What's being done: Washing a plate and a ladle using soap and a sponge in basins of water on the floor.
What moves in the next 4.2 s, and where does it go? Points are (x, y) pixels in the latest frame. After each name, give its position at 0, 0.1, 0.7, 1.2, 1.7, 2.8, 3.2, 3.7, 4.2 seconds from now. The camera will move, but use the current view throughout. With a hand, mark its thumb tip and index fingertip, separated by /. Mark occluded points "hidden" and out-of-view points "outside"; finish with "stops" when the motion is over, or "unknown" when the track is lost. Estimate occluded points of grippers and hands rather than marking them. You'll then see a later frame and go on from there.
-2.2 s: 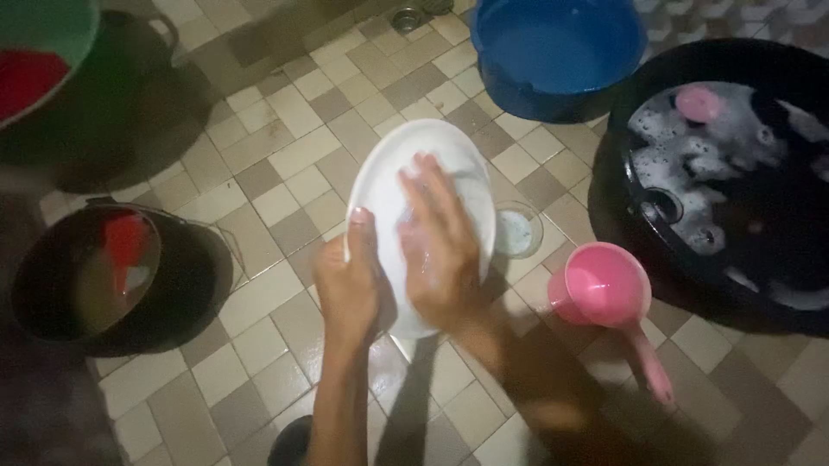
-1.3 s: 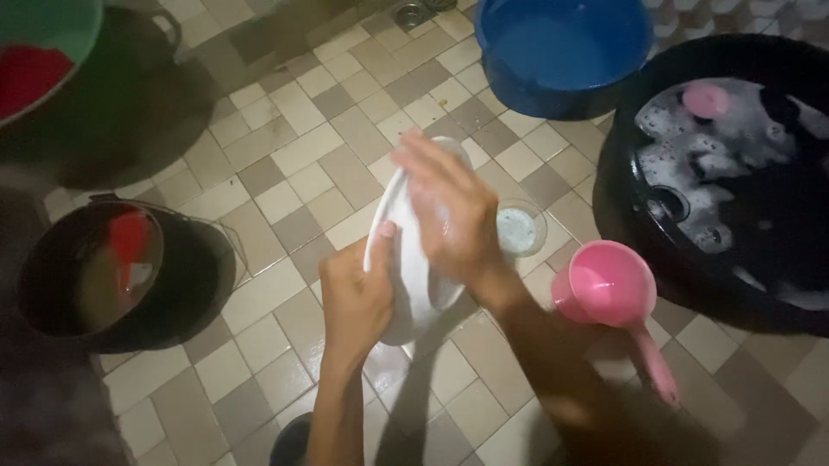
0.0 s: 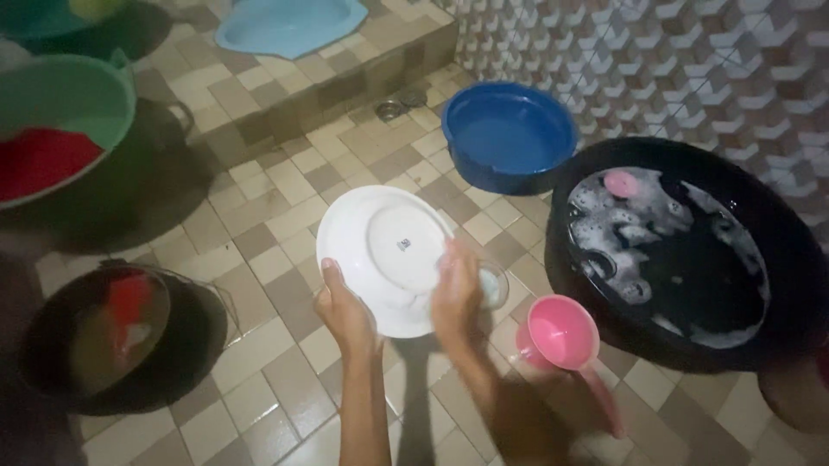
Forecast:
white plate with rose pattern: (389, 260) (387, 257) (407, 277) (414, 290) (371, 267) (387, 284) (420, 304) (386, 276) (415, 304)
left hand: (325, 263)/(354, 259) (329, 258)/(362, 269) (360, 264)/(373, 296) (371, 263)/(381, 301) (316, 271)/(346, 279) (335, 269)/(363, 290) (380, 278)/(387, 314) (340, 265)/(364, 282) (375, 276)/(389, 309)
right hand: (448, 261)/(448, 239) (414, 278)/(413, 253) (447, 248)/(444, 233) (403, 262)/(395, 241) (427, 271)/(427, 252) (380, 284)/(372, 263) (449, 236)/(436, 225) (378, 294)/(373, 273) (400, 252)/(393, 234)

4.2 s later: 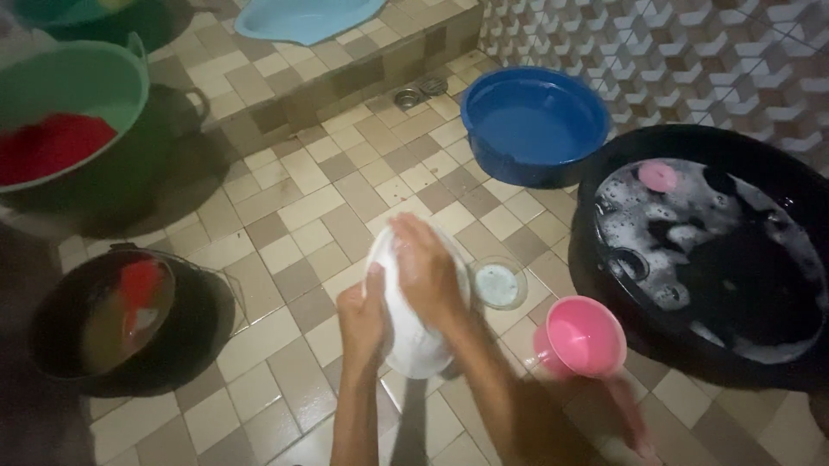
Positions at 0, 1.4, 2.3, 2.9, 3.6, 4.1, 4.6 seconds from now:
white plate with rose pattern: (417, 299) (397, 287) (400, 265) (412, 244) (397, 259) (394, 247) (427, 261)
small blue-grey sponge: hidden (427, 235) (450, 263) (466, 282) (407, 319) (417, 286) (453, 239)
left hand: (376, 268)/(389, 304) (353, 270)/(367, 306) (324, 268)/(346, 260) (388, 259)/(382, 251) (358, 284)/(371, 282) (356, 273)/(359, 260) (390, 289)/(395, 283)
right hand: (400, 245)/(393, 225) (419, 236)/(428, 207) (487, 247)/(462, 242) (431, 283)/(427, 260) (400, 329)/(381, 301) (415, 305)/(418, 264) (458, 254)/(448, 230)

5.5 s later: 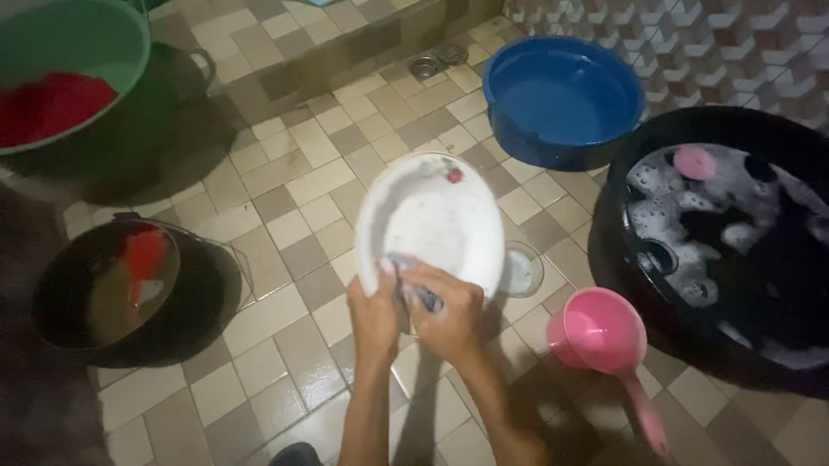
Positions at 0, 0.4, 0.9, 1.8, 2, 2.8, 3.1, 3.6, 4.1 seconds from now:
white plate with rose pattern: (430, 239) (441, 267) (400, 252) (422, 253) (391, 245) (436, 276) (406, 262) (373, 238) (409, 253)
small blue-grey sponge: (414, 283) (454, 239) (438, 263) (396, 295) (385, 303) (430, 216) (481, 242) (462, 269) (507, 265)
left hand: (385, 263)/(398, 269) (403, 279)/(407, 286) (359, 266)/(366, 272) (377, 274)/(388, 268) (343, 268)/(351, 260) (387, 282)/(397, 275) (360, 284)/(366, 275) (361, 284)/(341, 263) (391, 289)/(380, 271)
right hand: (416, 287)/(407, 267) (451, 248)/(447, 220) (436, 270)/(429, 250) (391, 285)/(389, 239) (395, 315)/(383, 277) (426, 230)/(439, 175) (474, 250)/(496, 209) (453, 265)/(449, 242) (510, 278)/(515, 247)

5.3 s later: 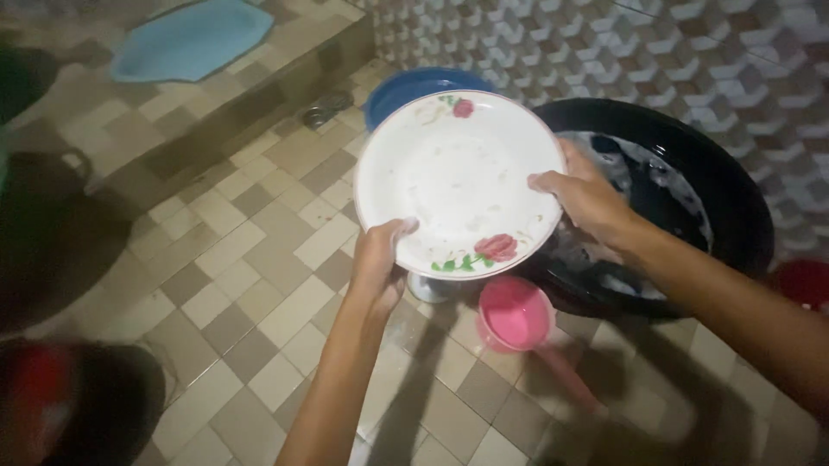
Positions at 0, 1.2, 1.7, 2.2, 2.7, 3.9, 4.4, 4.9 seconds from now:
white plate with rose pattern: (460, 184) (710, 226) (682, 237) (652, 247) (650, 258) hidden hidden hidden
left hand: (412, 222)/(412, 206) (569, 220)/(576, 217) (568, 223)/(574, 221) (577, 216)/(581, 211) (540, 201)/(546, 194) (260, 262)/(264, 247) (93, 337)/(92, 323) (28, 420)/(1, 430)
right hand: (532, 182)/(531, 152) (777, 227)/(810, 207) (731, 230)/(761, 214) (690, 241)/(718, 225) (684, 260)/(711, 247) (337, 250)/(336, 234) (158, 320)/(162, 312) (143, 336)/(146, 328)

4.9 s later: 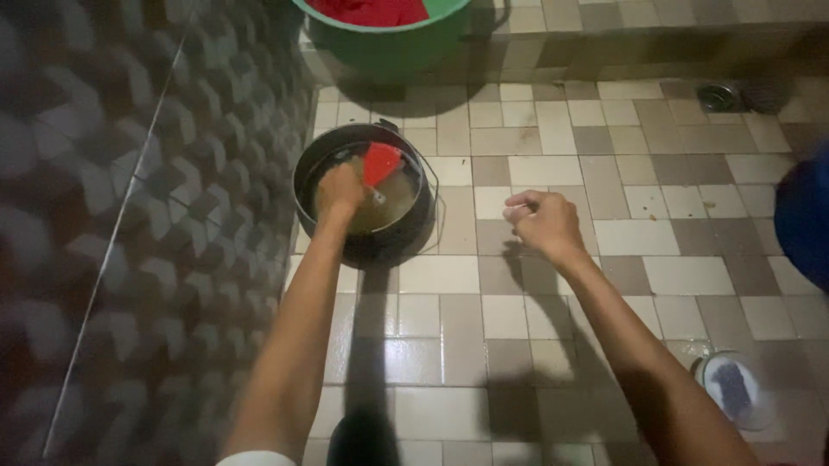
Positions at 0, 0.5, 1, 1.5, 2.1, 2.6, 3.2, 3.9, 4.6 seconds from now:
red plastic ladle: (374, 171) (369, 170) (378, 175) (380, 142) (622, 283) (684, 314) (743, 335) (753, 348) (675, 356)
pink water dipper: outside outside outside outside outside outside outside (779, 441) (777, 360)
left hand: (371, 188)/(354, 181) (358, 184)/(353, 173) (348, 176)/(340, 178) (358, 149)/(343, 154) (576, 279)/(564, 292) (621, 322)/(625, 332) (678, 352)/(679, 363) (686, 357)/(686, 372) (658, 349)/(658, 361)
right hand: (511, 213)/(510, 205) (524, 217)/(523, 208) (513, 210)/(509, 204) (633, 261)/(636, 247) (729, 384)/(738, 367) (790, 384)/(802, 365) outside outside (827, 454)/outside

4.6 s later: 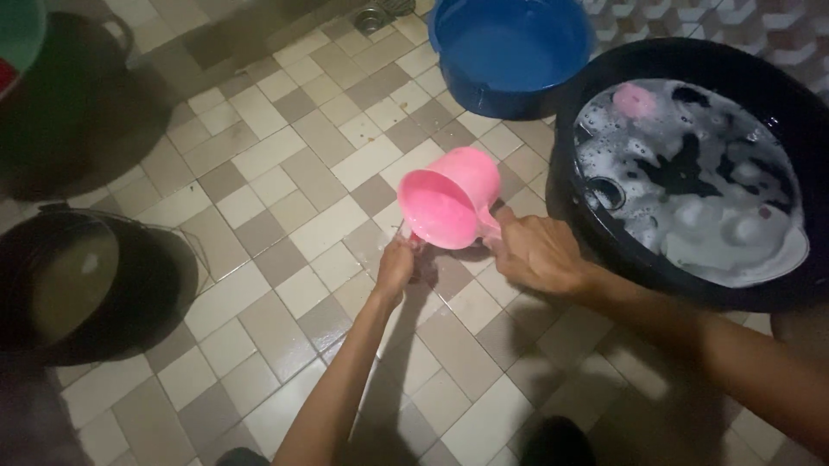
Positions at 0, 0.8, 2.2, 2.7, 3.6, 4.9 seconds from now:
small blue-grey sponge: (471, 224) (471, 224) (471, 224) (471, 215) (454, 197) (395, 204)
red plastic ladle: (414, 241) (422, 228) (396, 228) (395, 228) (403, 214) (393, 228)
pink water dipper: (449, 201) (463, 174) (524, 290) (514, 288) stops
left hand: (411, 242)/(419, 251) (407, 254)/(407, 261) (389, 253)/(392, 260) (385, 246)/(397, 260) (394, 234)/(401, 245) (386, 252)/(393, 257)
right hand: (492, 244)/(507, 222) (506, 216)/(516, 186) (562, 306)/(576, 293) (473, 218)/(478, 203) (452, 212)/(459, 180) (410, 217)/(394, 206)

